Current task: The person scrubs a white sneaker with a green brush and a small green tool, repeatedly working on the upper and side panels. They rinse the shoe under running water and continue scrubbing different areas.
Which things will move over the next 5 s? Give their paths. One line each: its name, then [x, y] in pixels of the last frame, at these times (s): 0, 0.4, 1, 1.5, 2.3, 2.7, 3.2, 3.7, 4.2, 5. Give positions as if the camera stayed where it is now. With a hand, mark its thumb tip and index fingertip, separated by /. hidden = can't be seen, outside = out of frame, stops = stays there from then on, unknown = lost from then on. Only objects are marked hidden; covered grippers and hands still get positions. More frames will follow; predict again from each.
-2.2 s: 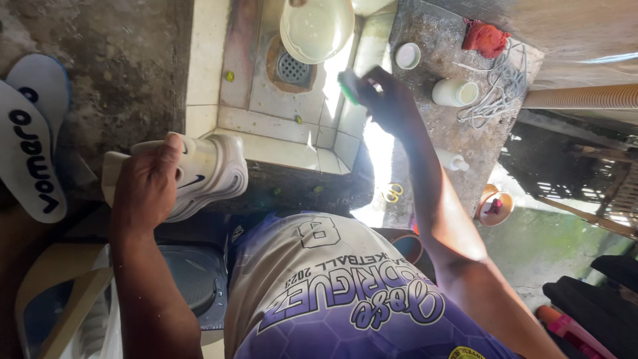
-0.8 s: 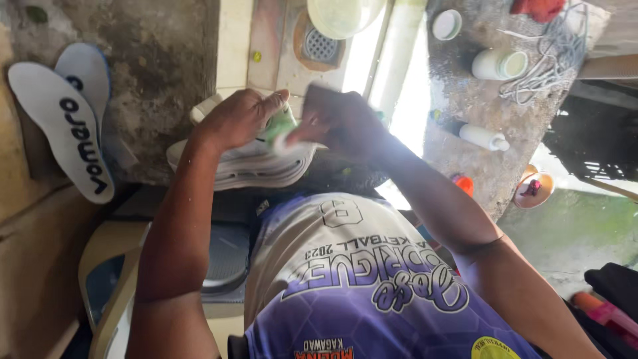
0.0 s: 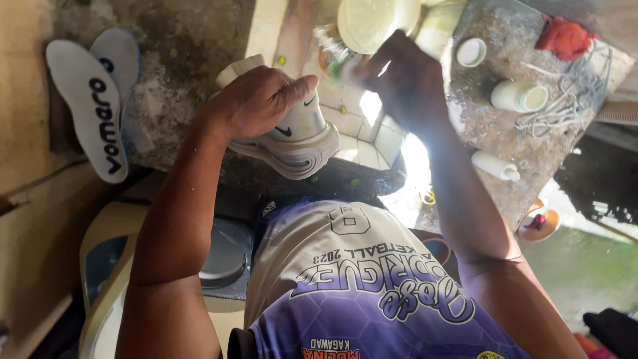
white Nike sneaker: [284, 130] [296, 134] [301, 126] [282, 133] [287, 131] [289, 135] [273, 131] [273, 146] [269, 158] [248, 142]
green and white long-handled brush: [349, 68] [358, 110] [349, 111] [364, 76] [304, 134] [336, 108] [360, 55] [300, 134] [362, 105] [351, 97]
left hand: [311, 82]/[276, 118] [325, 90]/[294, 123] [290, 77]/[292, 91] [234, 86]/[254, 96] [298, 88]/[271, 119] [294, 85]/[276, 117] [306, 73]/[266, 104] [308, 88]/[277, 118] [286, 108]/[255, 137] [250, 113]/[232, 140]
right hand: [357, 77]/[376, 80] [351, 111]/[370, 109] [347, 114]/[369, 110] [366, 83]/[384, 85] [316, 124]/[327, 115] [342, 114]/[356, 107] [369, 58]/[378, 60] [314, 142]/[324, 127] [366, 113]/[378, 93] [353, 170]/[353, 157]

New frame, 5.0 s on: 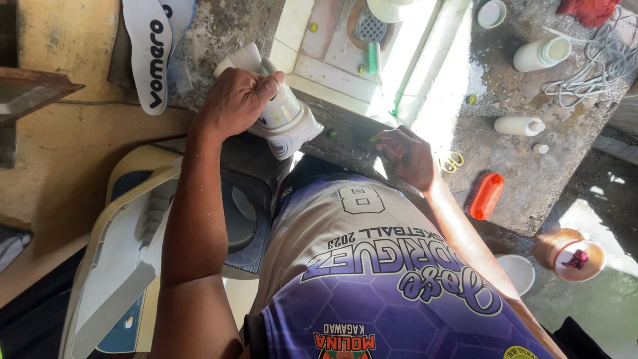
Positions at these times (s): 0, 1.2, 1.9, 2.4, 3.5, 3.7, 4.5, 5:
white Nike sneaker: [275, 108] [283, 117] [307, 155] [308, 154] [312, 164] [318, 154] stops
small green calamansi half: [332, 133] hidden [361, 128] [355, 127] hidden hidden hidden hidden
left hand: [280, 75]/[259, 105] [281, 85]/[267, 113] [344, 115]/[318, 140] [346, 112]/[321, 141] [349, 126]/[325, 148] [353, 111]/[339, 132] [357, 113]/[341, 137] [349, 118]/[348, 122]
right hand: [377, 149]/[379, 135] [341, 140]/[339, 130] [360, 144]/[357, 132] [355, 145]/[347, 132] [360, 159]/[355, 147] [368, 153]/[361, 136] [362, 154]/[357, 142] [366, 151]/[363, 140]

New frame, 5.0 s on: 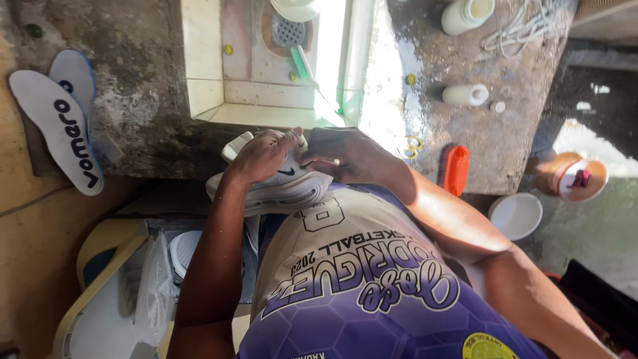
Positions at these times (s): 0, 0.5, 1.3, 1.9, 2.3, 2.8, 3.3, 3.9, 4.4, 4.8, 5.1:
left hand: [293, 135]/[298, 136] [293, 138]/[296, 147] [296, 134]/[290, 159] [296, 135]/[280, 163] [293, 136]/[286, 161] [297, 133]/[279, 165] [296, 134]/[285, 165] [298, 136]/[276, 169] [294, 136]/[286, 159] [296, 137]/[280, 168] [292, 134]/[277, 162]

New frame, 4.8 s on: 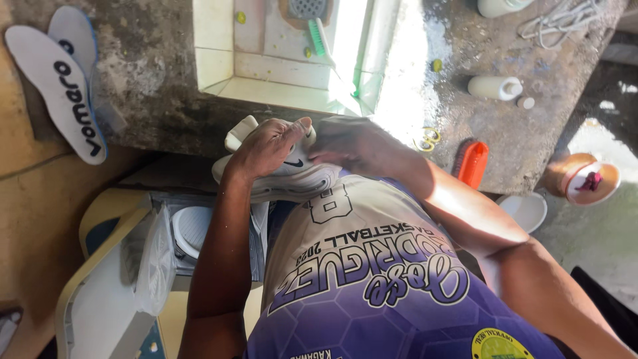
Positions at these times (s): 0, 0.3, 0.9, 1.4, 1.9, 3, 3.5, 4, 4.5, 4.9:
white Nike sneaker: [283, 170] [281, 168] [284, 168] [278, 165] [279, 166] [281, 167] [280, 163] [274, 159] [266, 117] [261, 116]
small green calamansi half: hidden hidden hidden hidden hidden [335, 135] [361, 113] [374, 100] [374, 108] [376, 110]
left hand: [306, 118]/[287, 150] [302, 115]/[284, 144] [305, 115]/[288, 146] [306, 114]/[296, 143] [305, 118]/[289, 148] [296, 122]/[271, 151] [297, 171]/[284, 153] [284, 110]/[253, 140] [291, 95]/[257, 123] [292, 97]/[258, 103]
right hand: [315, 164]/[307, 153] [323, 167]/[306, 153] [323, 161]/[313, 150] [320, 166]/[304, 153] [323, 163]/[309, 150] [343, 140]/[339, 131] [366, 116]/[362, 112] [382, 100]/[378, 95] [383, 108]/[380, 102] [385, 110]/[382, 105]

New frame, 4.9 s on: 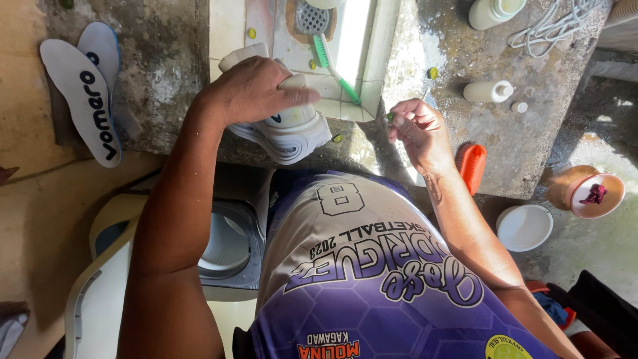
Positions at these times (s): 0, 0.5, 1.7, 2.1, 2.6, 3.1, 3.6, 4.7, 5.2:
white Nike sneaker: [283, 115] [301, 104] [280, 112] [285, 142] [297, 156] [301, 156] [299, 151] [304, 153] [312, 151]
small green calamansi half: [390, 118] [393, 124] [390, 132] [364, 145] [339, 151] [352, 153] hidden hidden hidden
left hand: [315, 98]/[280, 104] [290, 120]/[309, 88] [289, 105]/[287, 97] [329, 116]/[291, 126] [355, 117]/[319, 143] [356, 120]/[323, 140] [358, 116]/[324, 140] [361, 117]/[329, 138] [360, 116]/[330, 140]
right hand: [399, 118]/[396, 113] [400, 125]/[397, 120] [396, 136]/[392, 125] [367, 156]/[367, 143] [340, 158]/[337, 141] [351, 156]/[352, 144] [352, 159]/[349, 146] [357, 160]/[353, 149] [365, 156]/[360, 142]

